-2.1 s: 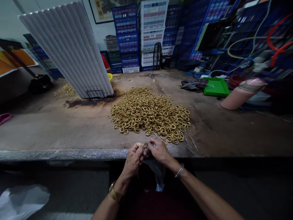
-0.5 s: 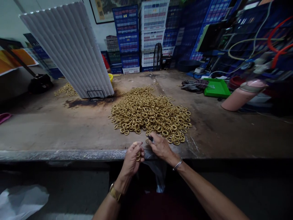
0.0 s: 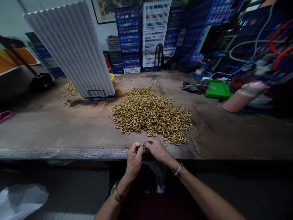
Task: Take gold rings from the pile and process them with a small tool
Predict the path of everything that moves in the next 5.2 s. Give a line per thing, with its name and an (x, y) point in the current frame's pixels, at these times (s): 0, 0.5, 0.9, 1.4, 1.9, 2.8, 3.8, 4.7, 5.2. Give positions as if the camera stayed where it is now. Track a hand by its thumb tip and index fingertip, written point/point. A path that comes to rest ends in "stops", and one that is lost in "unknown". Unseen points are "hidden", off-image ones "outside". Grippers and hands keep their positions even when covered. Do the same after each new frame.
small black hand tool: (151, 144) (153, 142) (152, 146) (148, 149) (162, 142) (158, 136) (155, 145) (154, 149) (155, 142)
right hand: (145, 142)/(146, 147) (146, 141)/(146, 146) (149, 145)/(148, 149) (150, 150)/(148, 151) (161, 144)/(162, 140) (158, 138)/(156, 137) (148, 144)/(149, 148) (152, 149)/(150, 151) (155, 146)/(152, 145)

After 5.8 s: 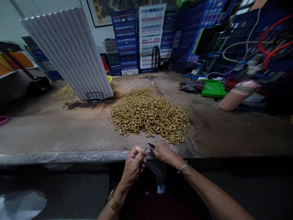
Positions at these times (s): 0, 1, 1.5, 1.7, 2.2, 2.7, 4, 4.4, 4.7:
small black hand tool: (152, 145) (154, 132) (158, 136) (158, 136) (155, 142) (156, 138) (151, 141) (148, 131) (148, 132)
handful of gold rings: hidden (138, 155) hidden hidden hidden hidden hidden (135, 160) (134, 158)
gold ring: hidden hidden (151, 143) (152, 145) (148, 144) (148, 145) (144, 149) hidden hidden
left hand: (143, 149)/(143, 155) (139, 143)/(140, 147) (149, 145)/(151, 142) (149, 147)/(153, 143) (149, 144)/(150, 147) (147, 145)/(149, 150) (144, 150)/(144, 155) (137, 148)/(139, 152) (135, 148)/(137, 146)
right hand: (152, 148)/(150, 148) (151, 132)/(151, 134) (152, 139)/(154, 143) (152, 141)/(155, 144) (148, 141)/(150, 146) (150, 139)/(151, 146) (152, 144)/(149, 141) (146, 133)/(149, 131) (147, 134)/(148, 132)

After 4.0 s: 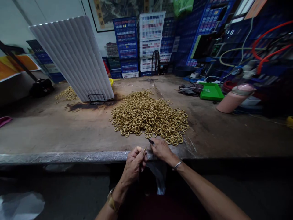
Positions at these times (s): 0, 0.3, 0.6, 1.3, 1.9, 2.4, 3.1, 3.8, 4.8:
small black hand tool: (151, 142) (148, 133) (148, 133) (152, 144) (158, 145) (153, 150) (152, 139) (143, 136) (159, 136)
gold ring: hidden hidden hidden (146, 145) (150, 147) (152, 148) hidden hidden hidden
left hand: (144, 150)/(145, 155) (137, 148)/(139, 152) (136, 148)/(138, 146) (145, 145)/(146, 149) (150, 147)/(151, 154) (151, 147)/(151, 152) (160, 170)/(158, 178) unknown
right hand: (152, 145)/(149, 142) (147, 134)/(149, 133) (148, 135)/(148, 133) (147, 143)/(147, 147) (151, 144)/(152, 147) (153, 152)/(151, 153) (153, 142)/(150, 138) (147, 140)/(145, 137) (155, 135)/(154, 135)

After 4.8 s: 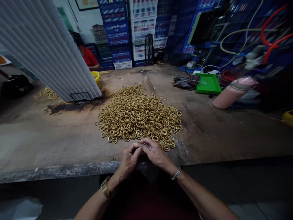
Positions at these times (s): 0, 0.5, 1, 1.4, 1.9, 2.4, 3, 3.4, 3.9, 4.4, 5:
small black hand tool: (148, 145) (156, 138) (161, 144) (150, 153) (175, 142) (150, 135) (136, 134) (174, 120) (164, 119) (138, 120) (180, 109)
large pile of gold rings: (139, 118) (139, 118) (139, 118) (139, 118) (139, 118) (135, 117) (136, 119) (132, 118) (133, 120) (133, 121) (132, 122)
gold ring: (140, 145) (147, 142) (152, 148) (146, 150) (142, 154) (138, 158) hidden hidden hidden hidden hidden
left hand: (141, 149)/(143, 149) (147, 143)/(148, 147) (151, 148)/(151, 151) (146, 152)/(146, 155) (142, 152)/(142, 156) (138, 151)/(139, 155) (128, 148)/(128, 149) (125, 149)/(124, 148) (118, 148)/(118, 146) stops
right hand: (143, 145)/(142, 144) (148, 138)/(149, 144) (153, 141)/(152, 146) (151, 155)/(147, 156) (168, 144)/(175, 134) (145, 139)/(152, 129) (134, 140)/(138, 131) (173, 121)/(170, 120) (162, 121)/(163, 116) (138, 123)/(137, 116) (179, 111)/(179, 110)

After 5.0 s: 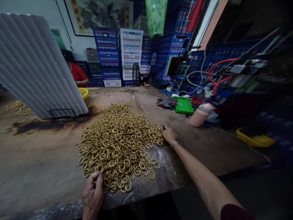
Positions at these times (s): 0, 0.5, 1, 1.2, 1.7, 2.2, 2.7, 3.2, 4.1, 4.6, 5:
small black hand tool: (164, 128) (140, 131) (131, 139) (136, 158) (132, 173) (142, 171) (137, 181) (141, 183) (138, 193) (139, 198) (131, 209)
gold ring: hidden hidden hidden hidden hidden hidden hidden (132, 198) (130, 207) (130, 205) (127, 207)
left hand: (102, 175)/(102, 174) (101, 175)/(102, 175) (97, 176)/(100, 177) (95, 177)/(97, 174) (93, 179)/(94, 176) (117, 211)/(120, 213) (129, 208)/(130, 205) (132, 210)/(134, 198) (129, 214)/(131, 213) (126, 210)/(127, 218) (127, 210)/(126, 218)
right hand: (164, 130)/(163, 129) (139, 131)/(139, 127) (132, 141)/(128, 135) (133, 159)/(133, 159) (130, 174)/(133, 174) (137, 171)/(137, 173) (135, 185)/(137, 180) (132, 192)/(136, 194) (129, 200)/(132, 204) (132, 196)/(134, 206) (135, 214)/(131, 214)

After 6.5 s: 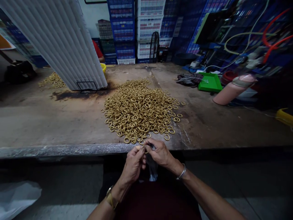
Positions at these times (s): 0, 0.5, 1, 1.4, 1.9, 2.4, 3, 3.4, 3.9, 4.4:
small black hand tool: (152, 147) (152, 141) (151, 147) (145, 154) (147, 147) (148, 154) (150, 152) (149, 151) (146, 155) (149, 145)
gold ring: (145, 149) (144, 148) (144, 147) (142, 148) (134, 161) (131, 165) hidden hidden hidden hidden
gold ring: hidden hidden hidden hidden (140, 150) (139, 153) (140, 152) (140, 153) (141, 152) (145, 161)
left hand: (143, 147)/(144, 152) (144, 149)/(145, 151) (141, 150)/(143, 154) (141, 150)/(141, 156) (136, 147)/(139, 154) (132, 149)/(132, 160) (138, 153)/(139, 157) (141, 155)/(141, 159) (140, 153)/(141, 158) (144, 163)/(143, 168)
right hand: (146, 146)/(144, 147) (144, 143)/(147, 150) (146, 146)/(145, 150) (147, 156)/(144, 157) (141, 148)/(141, 155) (140, 152)/(142, 159) (142, 150)/(141, 154) (141, 150)/(143, 157) (144, 155)/(143, 159) (151, 148)/(148, 146)

